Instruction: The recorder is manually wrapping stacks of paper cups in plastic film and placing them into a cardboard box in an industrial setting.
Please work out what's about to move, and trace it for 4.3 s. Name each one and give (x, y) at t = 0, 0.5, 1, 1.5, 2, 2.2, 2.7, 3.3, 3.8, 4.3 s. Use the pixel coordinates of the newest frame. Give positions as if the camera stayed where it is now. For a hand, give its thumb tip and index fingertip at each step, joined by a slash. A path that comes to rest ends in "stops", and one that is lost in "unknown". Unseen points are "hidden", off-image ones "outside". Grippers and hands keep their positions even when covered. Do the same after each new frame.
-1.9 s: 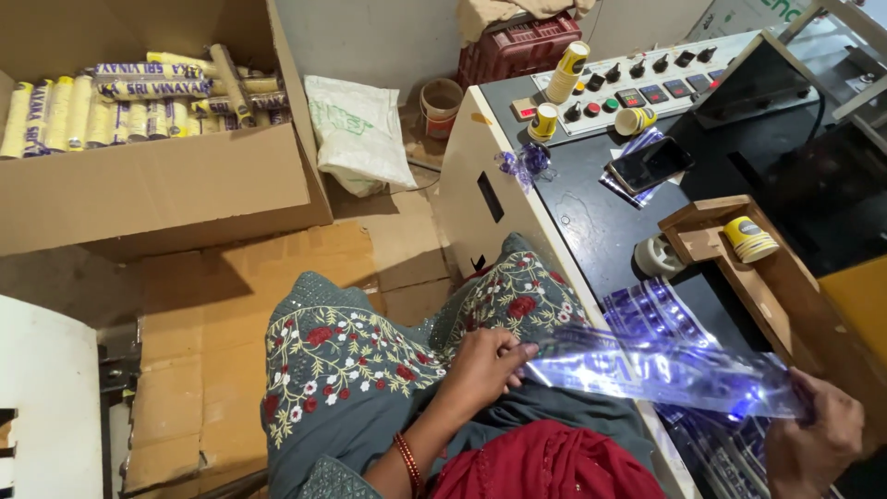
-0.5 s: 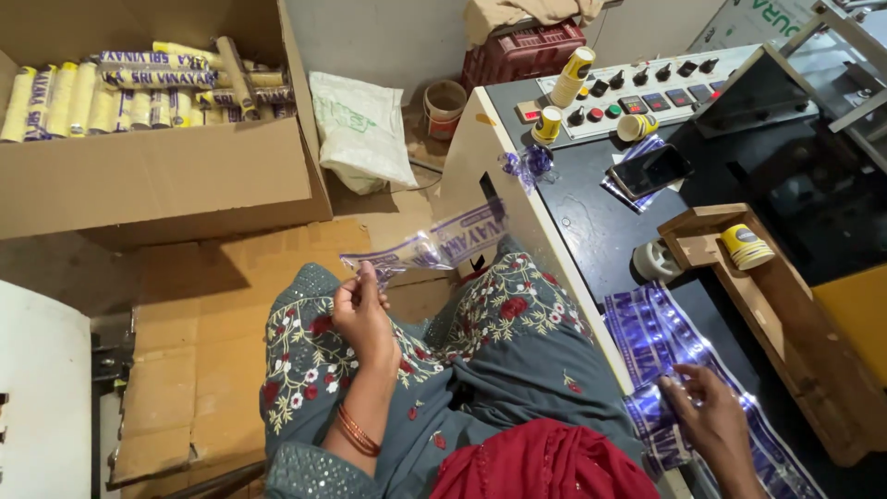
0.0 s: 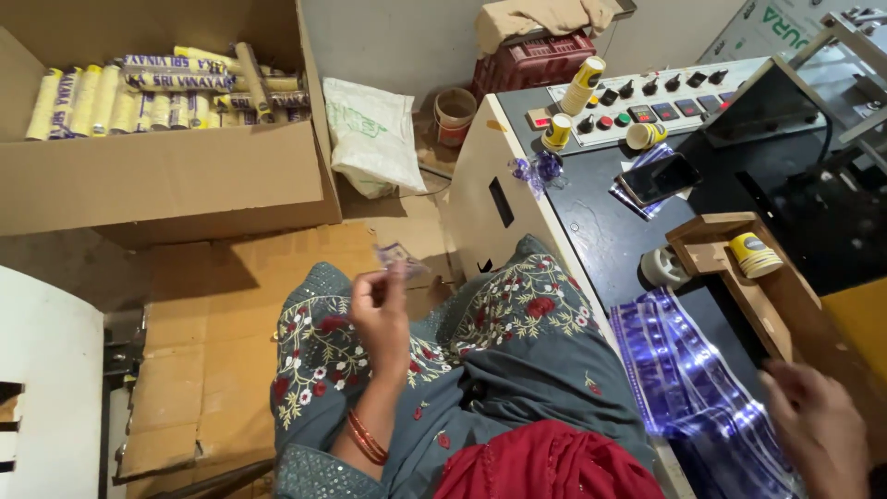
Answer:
clear plastic sleeve with purple print: (399, 262) (482, 326) (490, 332) (480, 308) (494, 315) (500, 305) (491, 303) (476, 288) (483, 292) (474, 302)
left hand: (398, 267)/(397, 280) (495, 343)/(479, 341) (496, 321)/(494, 307) (477, 293)/(477, 295) (495, 293)/(497, 285) (517, 315)/(516, 302) (488, 318)/(476, 280) (485, 312)/(489, 262) (485, 311)/(496, 276) (470, 309)/(482, 289)
right hand: (754, 380)/(766, 368) (496, 322)/(497, 326) (508, 322)/(510, 327) (491, 337)/(499, 332) (513, 327)/(524, 318) (518, 329)/(534, 288) (529, 311)/(524, 294) (497, 313)/(500, 301) (499, 308)/(505, 299) (493, 311)/(499, 310)

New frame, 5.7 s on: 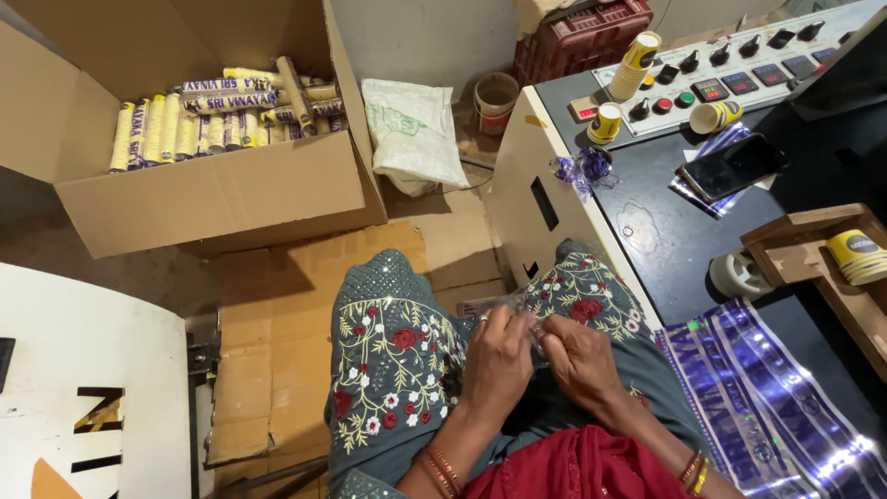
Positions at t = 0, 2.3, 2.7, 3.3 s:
clear plastic sleeve with purple print: (510, 316) hidden (486, 321) (488, 322)

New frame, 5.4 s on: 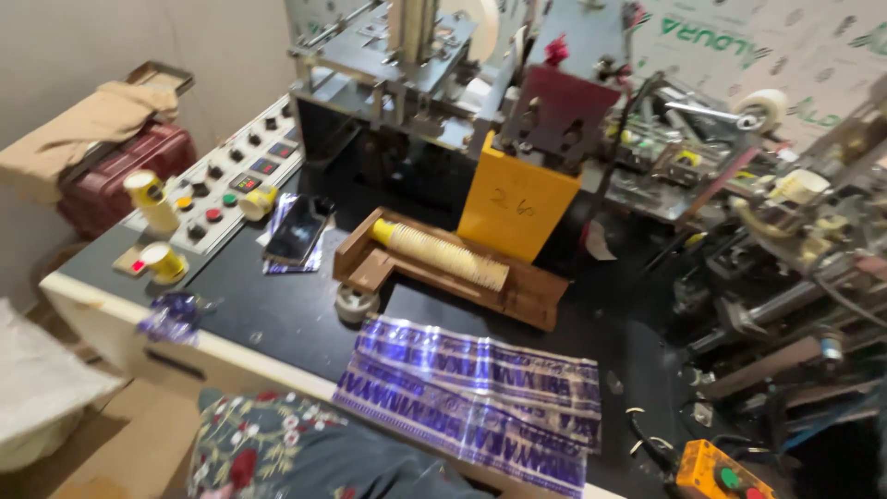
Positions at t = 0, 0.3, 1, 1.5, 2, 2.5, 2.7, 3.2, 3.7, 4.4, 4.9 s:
clear plastic sleeve with purple print: hidden (251, 494) (240, 490) (238, 496) (239, 490) (213, 492) (190, 496) (192, 468) (75, 429) (126, 478) outside
long stack of yellow paper cups: (441, 255) (441, 255) (446, 244) (436, 249) (433, 246) (403, 266) (406, 248) (311, 399) (241, 466) outside outside
short stack of yellow paper cups: hidden (600, 246) (512, 268) (514, 273) (511, 274) (499, 285) (499, 285) (499, 285) hidden hidden hidden

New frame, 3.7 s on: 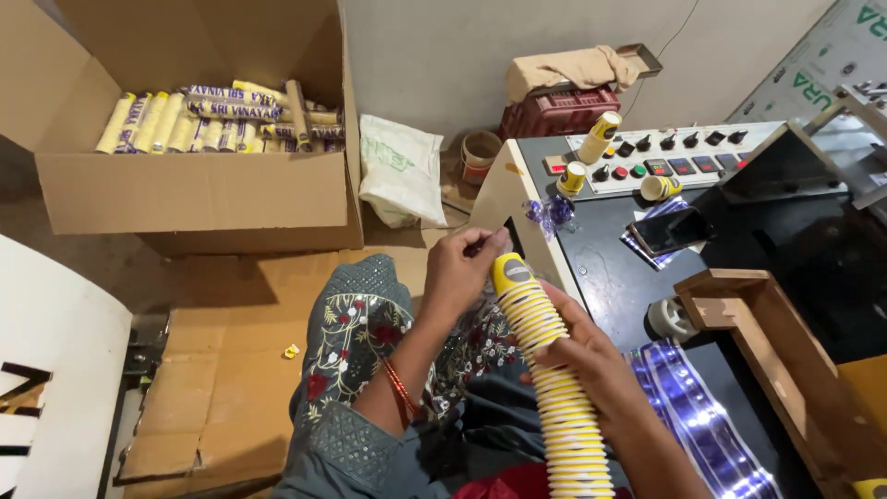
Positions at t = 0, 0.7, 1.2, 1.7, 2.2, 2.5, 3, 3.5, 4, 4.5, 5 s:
clear plastic sleeve with purple print: (496, 263) (496, 311) (475, 394) (485, 401) (506, 424) (537, 379) (596, 279) (535, 383) (539, 450) (541, 474) (585, 431)
long stack of yellow paper cups: (557, 381) (534, 384) (490, 415) (491, 406) (477, 388) (552, 378) (613, 271) (538, 389) (543, 459) (543, 484) (586, 446)
left hand: (504, 235)/(498, 244) (521, 396)/(530, 374) outside/(559, 485) outside/(583, 448) (524, 413)/(519, 366) (543, 401)/(551, 368) (498, 337)/(496, 327) (551, 398)/(542, 366) (511, 389)/(514, 364) (539, 432)/(528, 436) (590, 467)/(587, 423)
right hand: (544, 356)/(532, 286) (581, 444)/(569, 385) unknown

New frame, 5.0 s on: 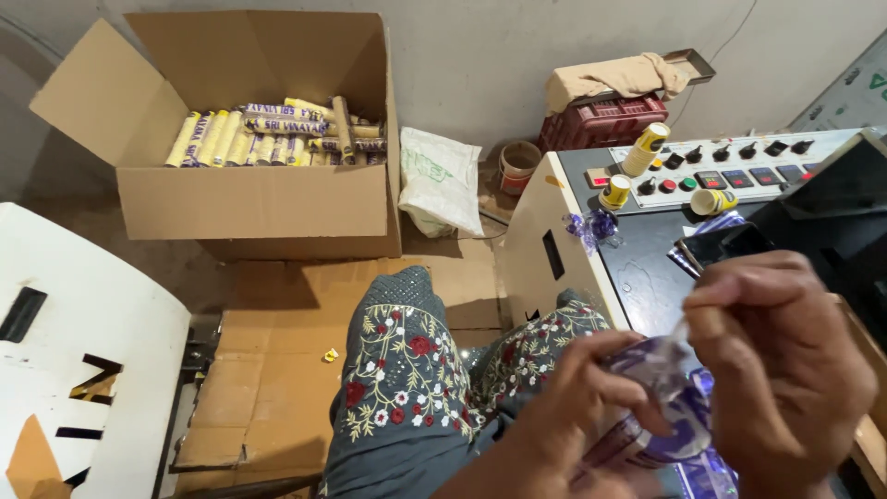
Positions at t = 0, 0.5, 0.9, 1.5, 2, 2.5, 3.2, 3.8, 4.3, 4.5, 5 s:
clear plastic sleeve with purple print: (654, 402) (336, 65) (283, 126) stops
long stack of yellow paper cups: (657, 413) (333, 58) (283, 126) stops
left hand: (641, 461)/(639, 416) (387, 209)/(376, 199) (514, 364)/(511, 356) (520, 386)/(517, 376) (518, 380)/(518, 376) (510, 386)/(509, 375) (516, 370)/(512, 375) (514, 363)/(512, 372) (514, 378)/(512, 368) stops
right hand: (713, 311)/(715, 304) (747, 362)/(746, 361) (525, 411)/(522, 409) (504, 399)/(501, 399) (503, 399)/(501, 399) (501, 398)/(498, 397) (511, 387)/(506, 386) (512, 384)/(507, 383) (601, 353)/(599, 347) (662, 357)/(669, 354) (644, 363)/(660, 356)

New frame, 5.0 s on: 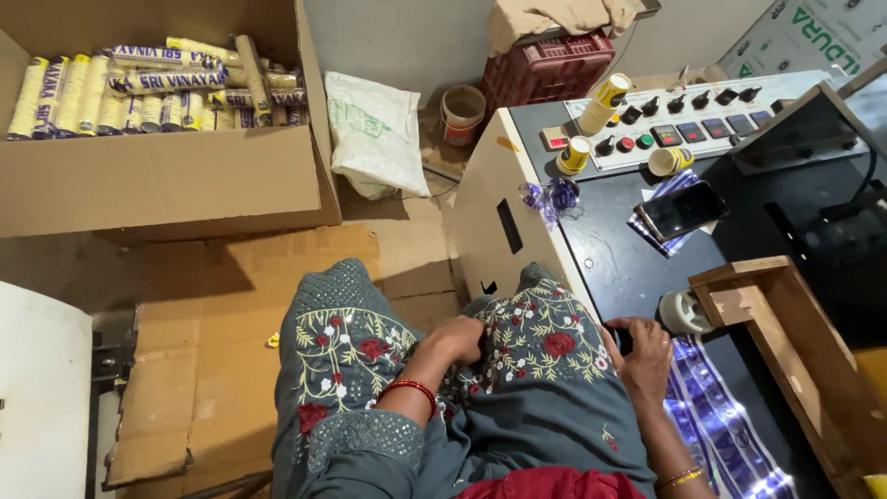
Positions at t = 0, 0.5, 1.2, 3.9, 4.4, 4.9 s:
left hand: (467, 352)/(469, 344) (463, 349)/(465, 339) (432, 354)/(433, 346) (497, 299)/(505, 278) stops

